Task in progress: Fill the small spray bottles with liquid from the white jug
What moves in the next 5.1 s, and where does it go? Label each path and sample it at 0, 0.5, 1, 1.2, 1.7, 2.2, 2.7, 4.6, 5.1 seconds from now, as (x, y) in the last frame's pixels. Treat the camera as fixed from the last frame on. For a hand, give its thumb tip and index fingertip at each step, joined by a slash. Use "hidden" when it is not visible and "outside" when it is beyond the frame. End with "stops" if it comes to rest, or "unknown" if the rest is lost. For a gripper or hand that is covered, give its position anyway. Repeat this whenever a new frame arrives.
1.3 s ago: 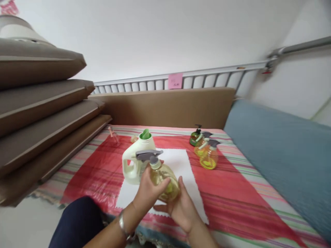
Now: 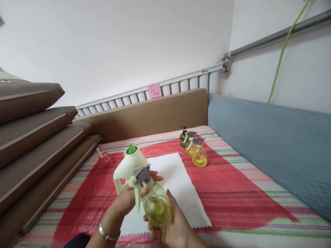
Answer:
yellow translucent spray bottle: (157, 205) (156, 207) (157, 200) (156, 197) (156, 200) (158, 195) (159, 197) (200, 149) (197, 150)
grey and pale green trigger spray head: (141, 176) (141, 175) (140, 174) (137, 174) (138, 175) (105, 174) (94, 185) (113, 157) (119, 158)
white jug with green spout: (130, 169) (130, 169) (130, 169) (130, 169) (130, 169) (130, 169) (130, 169) (141, 169) (143, 173)
right hand: (167, 188)/(147, 206) (165, 190)/(146, 207) (167, 189)/(154, 191) (167, 190)/(153, 192) (166, 189)/(152, 193) (168, 188)/(157, 190) (169, 187)/(156, 190) (213, 144)/(201, 140) (208, 143)/(199, 141)

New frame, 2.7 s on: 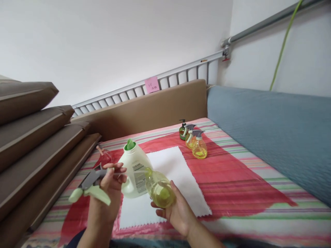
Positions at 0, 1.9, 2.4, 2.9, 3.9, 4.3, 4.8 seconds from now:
yellow translucent spray bottle: (160, 189) (200, 141) (197, 142) (192, 145) (190, 142) (186, 145) (183, 149)
grey and pale green trigger spray head: (92, 183) (112, 153) (118, 154) (124, 155) (126, 157) (128, 157) (130, 158)
white jug with green spout: (134, 172) (141, 164) (143, 167) (146, 171) (147, 169) stops
left hand: (119, 167)/(117, 164) (123, 150)/(120, 148) unknown
right hand: (169, 180)/(157, 184) (213, 135)/(201, 132) (208, 135)/(199, 133) (199, 138)/(199, 134) (187, 147)/(198, 129) (182, 153)/(189, 132) (178, 161)/(179, 139)

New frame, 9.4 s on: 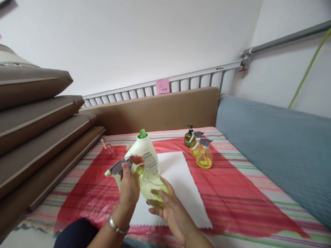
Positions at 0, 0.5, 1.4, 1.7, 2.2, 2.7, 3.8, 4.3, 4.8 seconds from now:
yellow translucent spray bottle: (153, 187) (155, 189) (155, 190) (153, 191) (150, 189) (150, 193) (145, 199) (147, 197) (149, 200)
grey and pale green trigger spray head: (118, 167) (123, 169) (126, 168) (123, 171) (116, 167) (120, 165) (114, 169) (115, 169) (117, 170)
left hand: (124, 162)/(136, 158) (130, 165)/(140, 165) (136, 166)/(144, 169) (133, 167)/(142, 172) (124, 162)/(134, 166) (130, 161)/(137, 166) (123, 164)/(133, 169) (124, 163)/(133, 168) (127, 166)/(137, 171)
right hand: (162, 189)/(160, 178) (163, 189)/(160, 178) (162, 193)/(153, 190) (157, 198)/(151, 188) (157, 200)/(156, 184) (163, 190)/(152, 195) (154, 202)/(148, 190) (158, 195)/(150, 189) (161, 188)/(143, 199)

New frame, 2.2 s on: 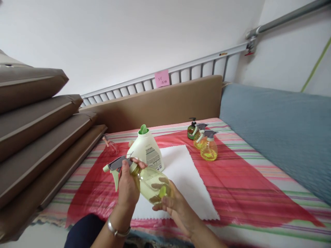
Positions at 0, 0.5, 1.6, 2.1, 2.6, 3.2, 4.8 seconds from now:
yellow translucent spray bottle: (154, 185) (154, 189) (149, 195) (151, 193) (154, 195) (151, 194) (110, 230)
grey and pale green trigger spray head: (117, 165) (121, 163) (116, 167) (117, 167) (119, 168) (117, 170) (94, 186)
left hand: (125, 160)/(136, 163) (131, 158)/(139, 163) (124, 162)/(135, 166) (125, 161)/(136, 165) (129, 163)/(139, 168) (126, 164)/(136, 168) (95, 187)/(117, 187)
right hand: (161, 196)/(160, 179) (168, 185)/(156, 191) (159, 198)/(152, 186) (162, 191)/(154, 185) (165, 183)/(147, 195) (162, 189)/(148, 191) unknown

